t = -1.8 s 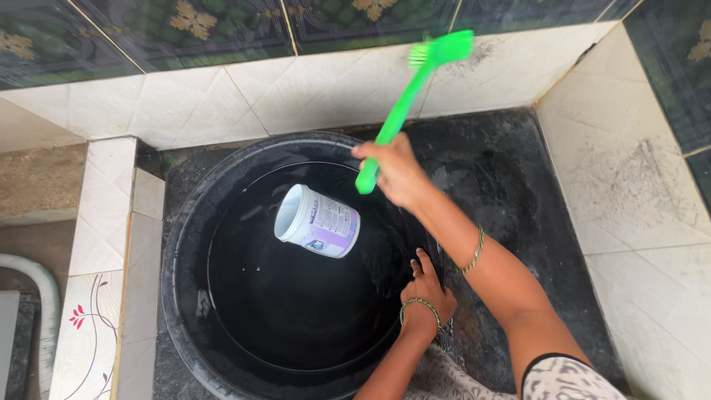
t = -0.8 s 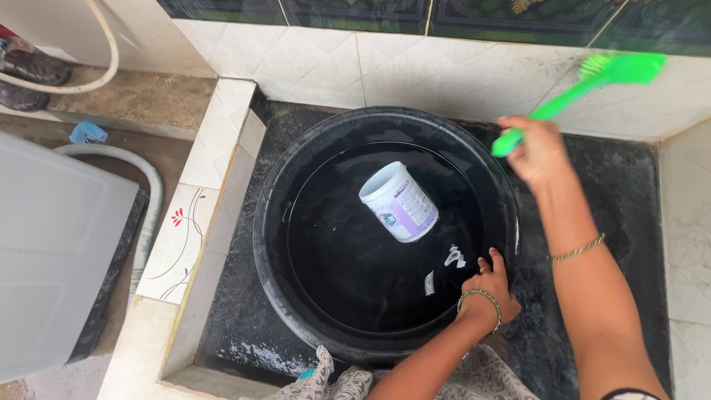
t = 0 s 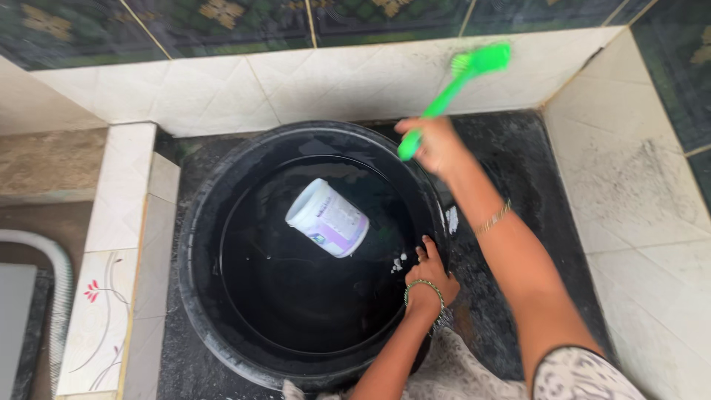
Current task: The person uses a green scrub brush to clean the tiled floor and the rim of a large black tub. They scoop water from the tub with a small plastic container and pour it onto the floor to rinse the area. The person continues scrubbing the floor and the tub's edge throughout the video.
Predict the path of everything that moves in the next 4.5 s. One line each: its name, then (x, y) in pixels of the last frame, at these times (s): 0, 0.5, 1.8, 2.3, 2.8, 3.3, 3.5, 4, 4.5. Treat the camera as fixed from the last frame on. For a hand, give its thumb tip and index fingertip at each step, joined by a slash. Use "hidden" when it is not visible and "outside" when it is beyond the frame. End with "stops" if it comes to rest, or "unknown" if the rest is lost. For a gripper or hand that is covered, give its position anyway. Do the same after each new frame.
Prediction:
green scrub brush: (450, 93) (452, 107) (627, 222) (546, 277) (449, 239) (456, 244) (452, 236) (458, 198) (447, 250)
left hand: (449, 278)/(419, 237) (450, 275)/(421, 234) (441, 273)/(412, 233) (440, 273)/(411, 234) (442, 262)/(413, 239) (438, 255)/(414, 243) (444, 265)/(412, 249) (434, 280)/(417, 259) (439, 267)/(405, 243)
right hand: (403, 125)/(407, 125) (412, 133)/(418, 132) (611, 311)/(641, 287) (544, 315)/(556, 302) (470, 288)/(479, 267) (474, 286)/(482, 280) (476, 277)/(486, 268) (470, 235)/(471, 233) (442, 259)/(450, 236)

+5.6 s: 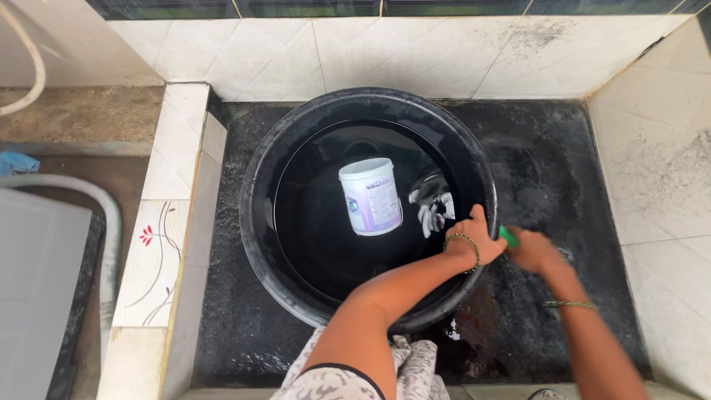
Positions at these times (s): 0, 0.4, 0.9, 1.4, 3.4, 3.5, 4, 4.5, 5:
green scrub brush: (508, 237) (485, 258) (478, 241) (483, 240) (511, 213) (508, 213) (518, 221) (509, 217) (528, 211)
small white plastic container with purple label: (371, 197) (371, 197) (371, 197) (371, 197) (371, 197) (371, 197) (371, 197) (331, 196) (384, 224)
left hand: (504, 238)/(474, 214) (473, 208)/(455, 211) (402, 222)/(400, 224) (523, 69)/(506, 70) (501, 137)/(519, 142) (595, 115)/(605, 111) (417, 176)/(394, 140) (354, 224)/(354, 216) (382, 234)/(375, 221)
right hand: (503, 246)/(503, 228) (477, 256)/(475, 243) (473, 251)/(472, 247) (479, 249)/(479, 245) (512, 249)/(506, 257) (507, 248)/(502, 254) (503, 253)/(503, 261) (479, 255)/(497, 258) (533, 236)/(558, 218)

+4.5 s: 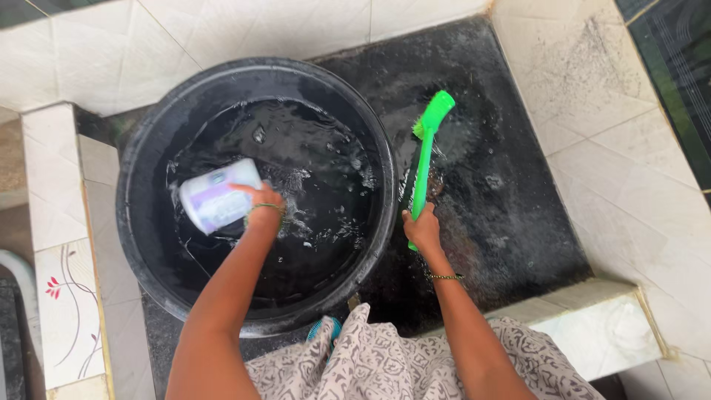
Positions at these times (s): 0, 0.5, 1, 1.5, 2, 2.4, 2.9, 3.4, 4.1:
green scrub brush: (424, 164) (434, 155) (448, 184) stops
small white plastic container with purple label: (220, 196) (275, 212) (321, 202) (490, 273) (463, 263) (421, 254) (248, 234) (291, 140) (258, 234)
left hand: (272, 213)/(271, 204) (297, 217)/(287, 205) (370, 222)/(363, 200) (369, 221)/(367, 218) (347, 210)/(345, 212) (345, 219)/(344, 221) (320, 140)/(325, 150) (277, 101)/(307, 89) (293, 181)/(310, 186)
right hand: (404, 210)/(423, 208) (444, 179)/(465, 154) (387, 231)/(387, 199) (511, 301)/(533, 293) (481, 298)/(500, 285) (457, 266)/(472, 244) (367, 158)/(352, 163) (329, 156)/(321, 166) (328, 177)/(327, 187)

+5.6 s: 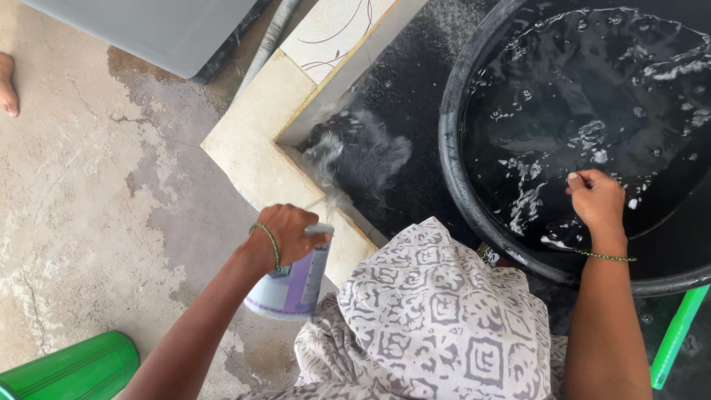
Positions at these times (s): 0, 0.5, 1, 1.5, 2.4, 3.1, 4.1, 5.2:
small white plastic container with purple label: (289, 272) (301, 204) (374, 112) (434, 79) (558, 151) (538, 181) outside outside
left hand: (327, 237)/(310, 236) (329, 192)/(312, 185) (427, 74)/(409, 55) (506, 29)/(472, 4) (562, 99)/(534, 112) (555, 119)/(543, 92) (471, 75)/(464, 27) (459, 100)/(470, 77)
right hand: (572, 176)/(573, 178) (566, 177)/(568, 179) (562, 181)/(564, 182) (560, 181)/(566, 178) (618, 154)/(595, 145) (547, 188)/(566, 173) outside outside

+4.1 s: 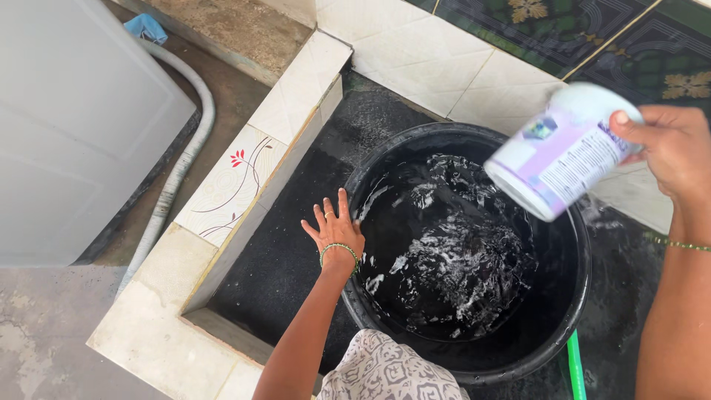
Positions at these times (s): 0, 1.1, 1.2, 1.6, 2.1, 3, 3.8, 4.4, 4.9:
small white plastic container with purple label: (561, 151) (565, 35) (562, 54) (517, 210) (469, 285) outside outside (685, 345) (696, 380)
left hand: (355, 223)/(339, 190) (351, 243)/(355, 222) (350, 243)/(356, 221) (350, 238)/(356, 215) (382, 257)/(378, 246) (466, 326)/(472, 318) (480, 316)/(478, 306) (473, 300)/(468, 293) (462, 292)/(455, 287)
right hand: (614, 118)/(609, 130) outside outside/(561, 10) (557, 193)/(562, 203) (509, 276)/(493, 286) outside outside (694, 320)/(709, 315) (707, 376)/outside

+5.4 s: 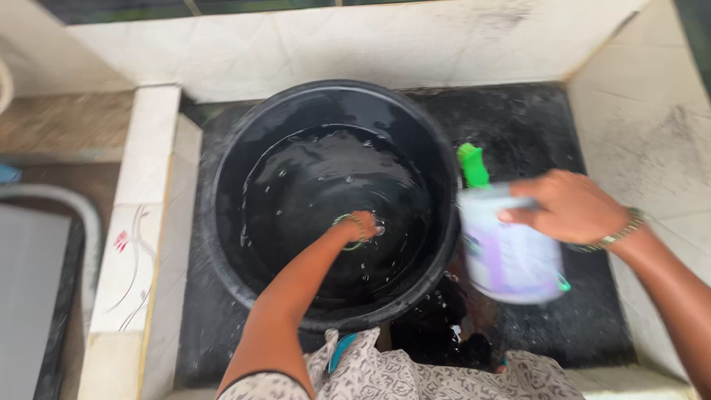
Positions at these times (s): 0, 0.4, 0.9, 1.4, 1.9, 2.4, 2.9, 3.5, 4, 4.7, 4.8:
small white plastic container with purple label: (511, 244) (378, 212) (372, 233) (379, 204) (412, 193) (449, 275) (507, 265) (491, 227) (481, 262) (506, 269) (527, 234)
left hand: (379, 230)/(371, 230) (354, 225)/(351, 219) (345, 215)/(334, 212) (352, 210)/(349, 195) (398, 228)/(388, 180) (492, 290)/(466, 270) (549, 308)/(523, 288) (517, 264)/(515, 245) (518, 284)/(500, 261) (561, 291)/(532, 257) (555, 281)/(528, 255)
right hand: (498, 217)/(511, 204) (391, 199)/(403, 202) (377, 216)/(390, 204) (375, 218)/(379, 204) (415, 233)/(431, 221) (526, 222)/(495, 220) (654, 174)/(645, 198) (430, 327)/(413, 287) (543, 227)/(549, 225) (493, 257)/(497, 249) (493, 255)/(496, 245)

